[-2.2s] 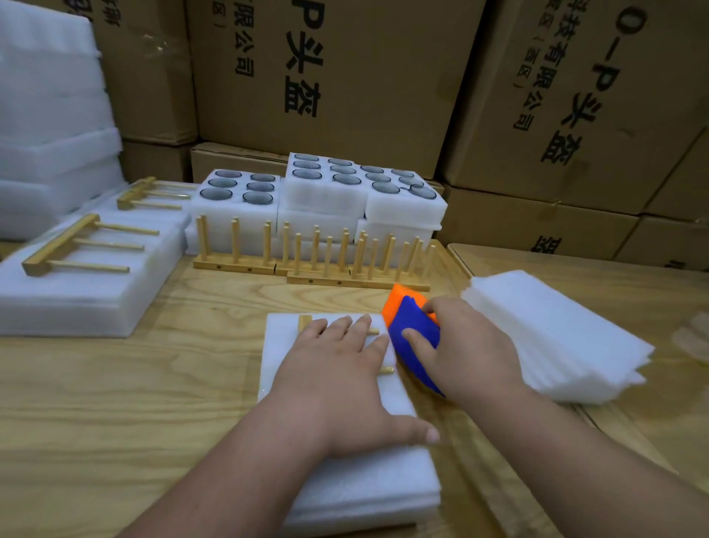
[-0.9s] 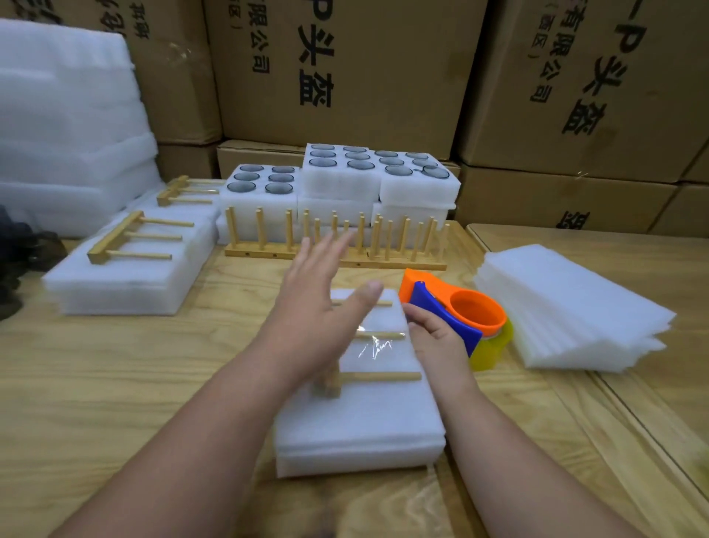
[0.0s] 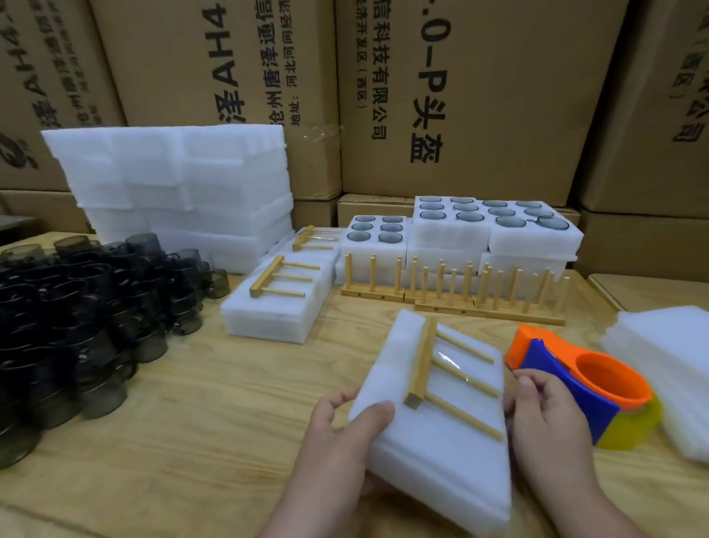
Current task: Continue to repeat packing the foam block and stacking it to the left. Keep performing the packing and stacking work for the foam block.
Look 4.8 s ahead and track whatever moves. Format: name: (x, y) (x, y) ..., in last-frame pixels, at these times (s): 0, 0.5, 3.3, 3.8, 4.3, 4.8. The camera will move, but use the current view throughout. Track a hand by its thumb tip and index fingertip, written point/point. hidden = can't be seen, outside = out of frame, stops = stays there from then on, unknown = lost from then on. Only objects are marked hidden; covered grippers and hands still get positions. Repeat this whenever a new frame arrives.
taped foam block with wooden rack: (434, 413) (265, 400) (231, 369) stops
foam block holding six glass cups: (450, 222) (450, 222) (450, 222) (449, 229) (448, 236) (446, 245)
left hand: (396, 421)/(369, 394) (185, 393)/(198, 396) (487, 367)/(461, 406) unknown
right hand: (525, 381)/(511, 380) (527, 379)/(503, 389) (464, 210)/(463, 214) unknown

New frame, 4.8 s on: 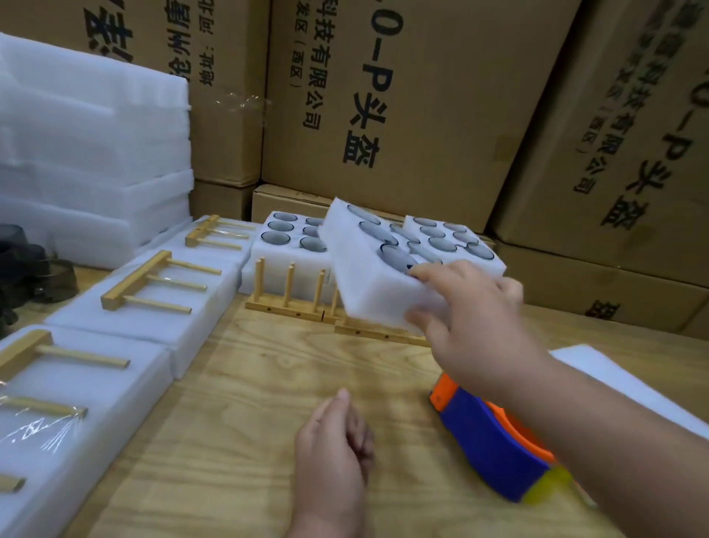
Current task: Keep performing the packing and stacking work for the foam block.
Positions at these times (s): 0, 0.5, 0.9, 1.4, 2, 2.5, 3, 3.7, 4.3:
foam block holding six glass cups: (382, 264) (370, 417) (357, 459) (375, 463) (379, 472) (379, 474) (400, 482) stops
left hand: (343, 391)/(350, 432) (250, 372)/(269, 360) (288, 366)/(299, 347) (326, 380)/(327, 341) (322, 388)/(328, 352) (320, 391)/(332, 355) (345, 395)/(355, 359) (342, 396)/(351, 353) (341, 395)/(354, 367)
right hand: (411, 304)/(403, 273) (402, 520)/(377, 458) outside/(366, 457) (395, 379)/(408, 355) (415, 377)/(420, 358) (432, 395)/(414, 383) (435, 383)/(430, 360) (440, 395)/(430, 360) (445, 450)/(438, 411)

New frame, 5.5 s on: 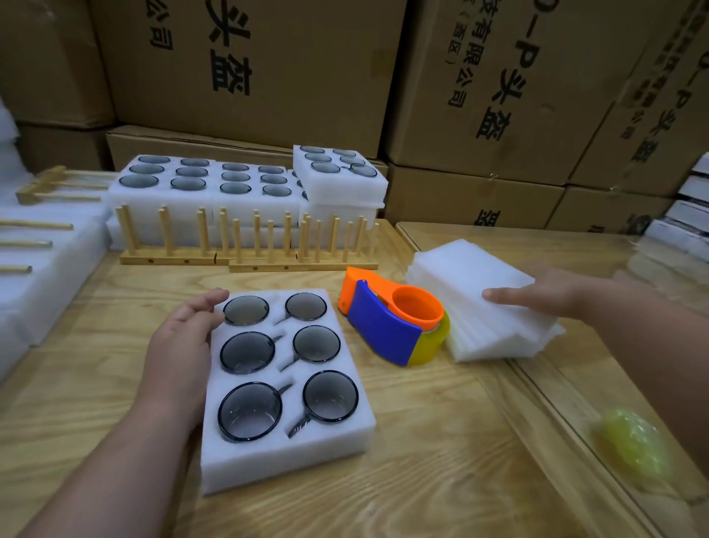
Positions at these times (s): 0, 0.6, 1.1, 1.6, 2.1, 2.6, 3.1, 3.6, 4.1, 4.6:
foam block holding six glass cups: (284, 379) (286, 378) (284, 378) (285, 413) (294, 443) (292, 453) (292, 455) stops
thin white foam sheet: (482, 283) (506, 259) (451, 200) (309, 328) (294, 352) (290, 358) (291, 359) stops
left hand: (221, 318)/(228, 292) (219, 318)/(228, 294) (220, 317)/(226, 293) (219, 309)/(223, 289) (213, 330)/(211, 279) (207, 334)/(210, 284) (216, 333)/(219, 283) (212, 335)/(217, 284) (174, 312)/(179, 286) (174, 321)/(172, 308)
right hand: (477, 295)/(511, 276) (537, 232)/(543, 226) (507, 179)/(492, 183) (367, 308)/(364, 299) (341, 314)/(335, 325) (340, 326)/(330, 310) (350, 314)/(332, 311) (343, 317)/(334, 305) (400, 299)/(379, 300) (291, 234)/(285, 239)

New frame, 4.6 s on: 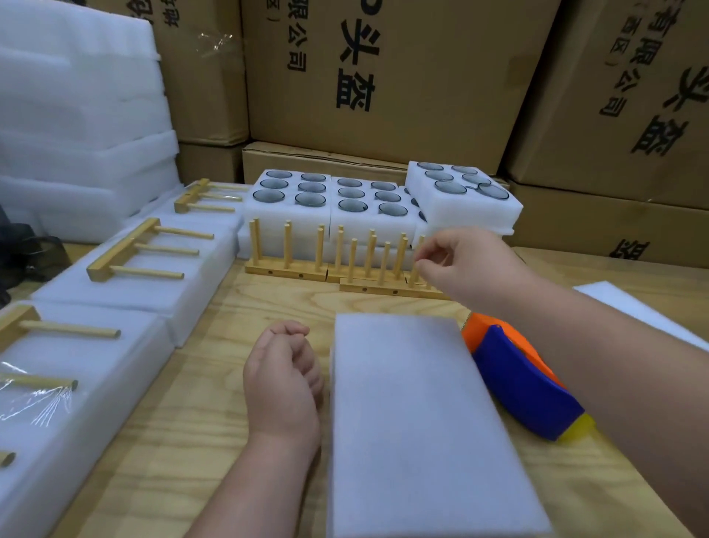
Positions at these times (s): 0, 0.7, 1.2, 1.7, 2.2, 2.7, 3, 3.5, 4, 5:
wooden three-peg rack: (395, 277) (387, 273) (382, 250) (435, 289) (436, 332) (442, 336) (444, 321) (473, 323) (465, 335) (419, 364)
left hand: (302, 348)/(304, 336) (299, 346)/(305, 334) (301, 346)/(305, 333) (304, 348)/(308, 335) (311, 347)/(318, 338) (312, 346)/(320, 340) (318, 349)/(324, 341) stops
right hand: (420, 264)/(415, 269) (395, 244)/(384, 245) (398, 221)/(397, 220) (466, 250)/(468, 250) (465, 280)/(461, 290) (467, 288)/(460, 284) (474, 276)/(477, 279) (483, 274)/(496, 285) (491, 275)/(500, 290) (460, 336)/(476, 341)

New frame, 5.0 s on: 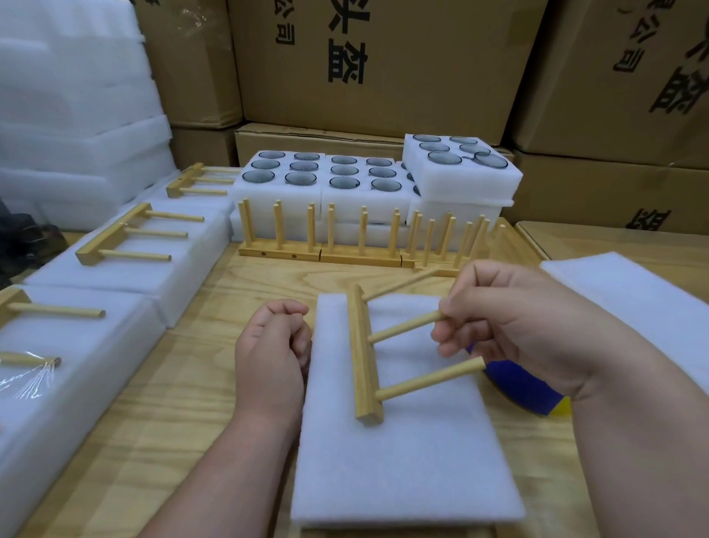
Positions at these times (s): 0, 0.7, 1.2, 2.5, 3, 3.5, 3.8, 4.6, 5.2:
orange and blue tape dispenser: (521, 379) (521, 379) (521, 379) (527, 315) (442, 197) (449, 192) (449, 204) (433, 212) (458, 199)
wooden three-peg rack: (397, 338) (395, 349) (397, 354) (399, 361) stops
left hand: (297, 325)/(306, 317) (309, 331)/(319, 314) (313, 337)/(322, 315) (304, 333)/(312, 318) (462, 312)/(370, 157) (396, 268)/(364, 154) (373, 227)/(352, 146) (367, 219)/(386, 177) (383, 211)/(397, 206)
right hand: (440, 309)/(454, 312) (399, 346)/(395, 334) (408, 349)/(412, 350) (526, 302)/(544, 318) (506, 203)/(439, 192) (450, 269)/(443, 221) (457, 275)/(453, 246) (444, 292)/(433, 259) (461, 287)/(446, 259)

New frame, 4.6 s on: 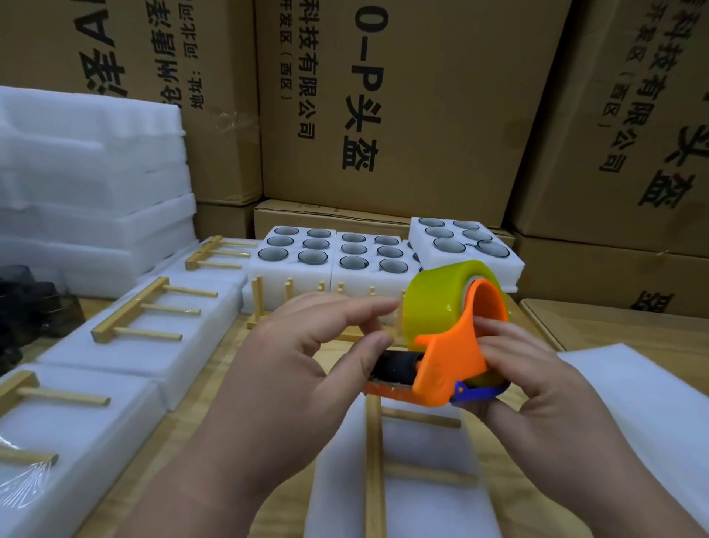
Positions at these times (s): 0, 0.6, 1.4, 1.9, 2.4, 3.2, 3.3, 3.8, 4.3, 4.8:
orange and blue tape dispenser: (443, 335) (468, 326) (465, 363) (572, 390) (499, 318) (434, 313) (431, 317) (459, 341) (506, 370) (536, 394)
left hand: (379, 336)/(399, 300) (396, 332)/(409, 328) (360, 366)/(375, 368) (229, 371)/(238, 389) (275, 442)/(276, 463) (292, 464)/(299, 495) (293, 471)/(298, 501) (292, 491)/(292, 512) (292, 473)/(289, 473) (351, 476)/(327, 423)
right hand: (454, 400)/(442, 364) (471, 395)/(456, 365) (481, 415)/(470, 378) (606, 384)/(546, 319) (488, 257)/(456, 254) (395, 253)/(390, 255) (391, 259)/(387, 258) (415, 277)/(408, 270) (447, 302)/(435, 291) (477, 325)/(461, 311)

